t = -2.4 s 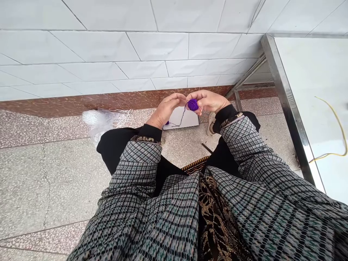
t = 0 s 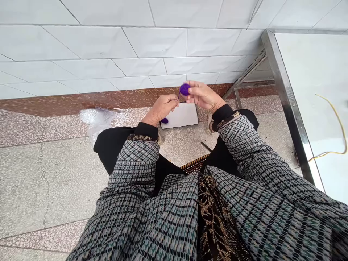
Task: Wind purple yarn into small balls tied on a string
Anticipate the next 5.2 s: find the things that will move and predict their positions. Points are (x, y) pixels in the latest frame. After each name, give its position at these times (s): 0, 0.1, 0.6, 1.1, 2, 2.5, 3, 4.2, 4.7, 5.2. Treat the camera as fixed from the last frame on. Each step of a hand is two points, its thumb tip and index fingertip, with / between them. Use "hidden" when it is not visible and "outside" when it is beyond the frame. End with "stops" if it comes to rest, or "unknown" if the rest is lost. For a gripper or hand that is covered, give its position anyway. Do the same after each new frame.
larger purple yarn ball: (185, 89) (187, 83) (190, 81) (189, 96) (187, 105) (185, 99) (184, 90) (184, 94) (184, 103) (200, 72)
left hand: (177, 104)/(177, 108) (180, 108)/(180, 112) (179, 106)/(177, 111) (178, 106)/(177, 112) (182, 108)/(182, 112) (182, 110)/(181, 114) (182, 111)/(182, 115) (184, 113)/(184, 117) (178, 104)/(177, 108) (181, 99)/(184, 100)
right hand: (180, 91)/(184, 88) (180, 83)/(186, 83) (184, 83)/(187, 83) (186, 100)/(185, 94) (186, 109)/(187, 102) (183, 104)/(185, 98) (181, 96)/(186, 90) (183, 98)/(183, 90) (182, 105)/(182, 100) (197, 70)/(200, 74)

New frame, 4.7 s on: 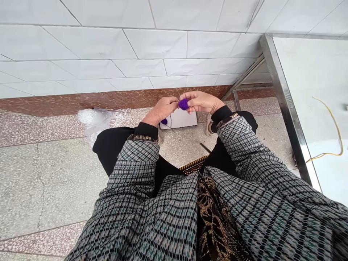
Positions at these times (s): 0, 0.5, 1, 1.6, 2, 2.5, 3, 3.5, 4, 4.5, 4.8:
larger purple yarn ball: (184, 104) (200, 74) (187, 85) (186, 109) (185, 88) (186, 87) (187, 87) (185, 92) (182, 105) (182, 113) (188, 82)
smaller purple yarn ball: (164, 121) (164, 121) (164, 121) (164, 121) (164, 121) (164, 121) (164, 121) (164, 121) (176, 124) stops
left hand: (177, 104)/(177, 109) (180, 100)/(183, 101) (177, 102)/(176, 90) (179, 103)/(181, 107) (184, 109)/(184, 113) (180, 105)/(182, 109) (176, 104)/(178, 108) (175, 101)/(176, 106) (176, 102)/(177, 106) (177, 104)/(179, 108) (181, 109)/(182, 113)
right hand: (182, 106)/(182, 100) (197, 72)/(200, 75) (186, 83)/(190, 82) (185, 110)/(184, 104) (182, 90)/(186, 87) (180, 90)/(183, 88) (181, 90)/(185, 87) (182, 95)/(183, 90) (182, 106)/(182, 100) (183, 114)/(182, 106) (184, 83)/(185, 80)

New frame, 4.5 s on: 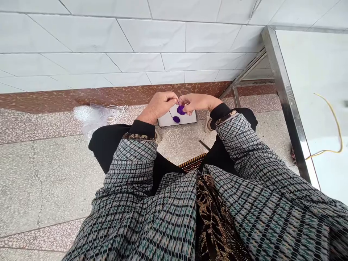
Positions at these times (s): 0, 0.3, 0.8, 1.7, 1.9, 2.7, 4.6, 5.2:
larger purple yarn ball: (181, 110) (187, 78) (185, 84) (186, 78) (183, 91) (175, 85) (177, 86) (174, 98)
left hand: (175, 101)/(178, 105) (180, 106)/(181, 110) (176, 102)/(178, 106) (182, 108)/(183, 112) (182, 108)/(182, 113) (175, 99)/(175, 105) (174, 96)/(176, 100) (168, 90)/(170, 94)
right hand: (182, 111)/(181, 103) (183, 79)/(184, 75) (179, 86)/(183, 85) (182, 77)/(187, 76) (180, 93)/(183, 88) (172, 88)/(175, 82) (174, 88)/(177, 84) (170, 101)/(172, 96)

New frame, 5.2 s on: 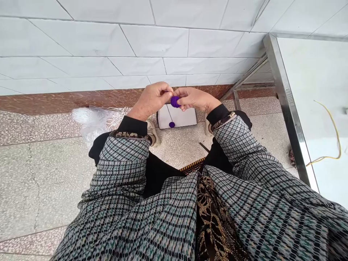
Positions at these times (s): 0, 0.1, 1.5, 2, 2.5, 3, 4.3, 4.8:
larger purple yarn ball: (175, 102) (176, 97) (181, 88) (179, 107) (182, 82) (182, 80) (177, 96) (177, 107)
smaller purple yarn ball: (172, 125) (172, 125) (173, 119) (162, 113) (161, 114) (161, 114) hidden (171, 120)
left hand: (170, 94)/(171, 97) (168, 91)/(170, 95) (169, 96)/(170, 101) (174, 104)/(175, 108) (178, 107)/(178, 111) (170, 95)/(172, 100) unknown
right hand: (171, 105)/(173, 99) (172, 99)/(173, 95) (177, 88)/(180, 85) (180, 111)/(178, 103) (180, 84)/(183, 81) (179, 82)/(182, 78) (175, 97)/(176, 92) (177, 107)/(177, 98)

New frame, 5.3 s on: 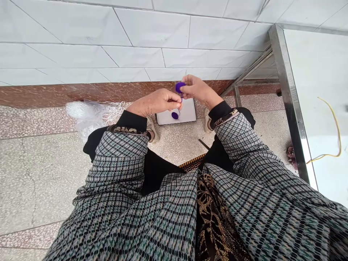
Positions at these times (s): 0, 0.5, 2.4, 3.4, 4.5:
larger purple yarn ball: (181, 88) (182, 73) (176, 99) (176, 105) (176, 65)
left hand: (180, 106)/(179, 111) (177, 103)/(177, 107) (167, 88)/(168, 93) (164, 103)/(166, 107) (172, 93)/(173, 96)
right hand: (177, 88)/(181, 84) (179, 73)/(182, 71) (176, 103)/(175, 95) (178, 109)/(171, 101) (173, 66)/(176, 63)

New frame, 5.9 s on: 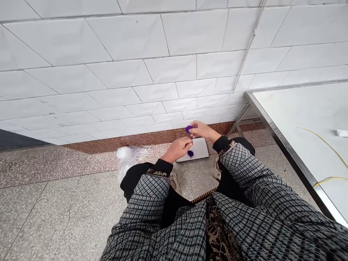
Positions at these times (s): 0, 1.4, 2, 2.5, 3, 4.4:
larger purple yarn ball: (189, 129) (191, 127) (193, 142) (194, 124) (193, 122) (194, 130)
left hand: (192, 143)/(189, 147) (186, 135)/(186, 124) (188, 135)/(188, 140) (190, 131)/(189, 132) (189, 131)/(190, 134) (191, 136)/(189, 141)
right hand: (189, 132)/(190, 128) (190, 129)/(190, 124) (194, 145)/(191, 140) (193, 124)/(193, 122) (192, 120)/(194, 120) (195, 130)/(191, 126)

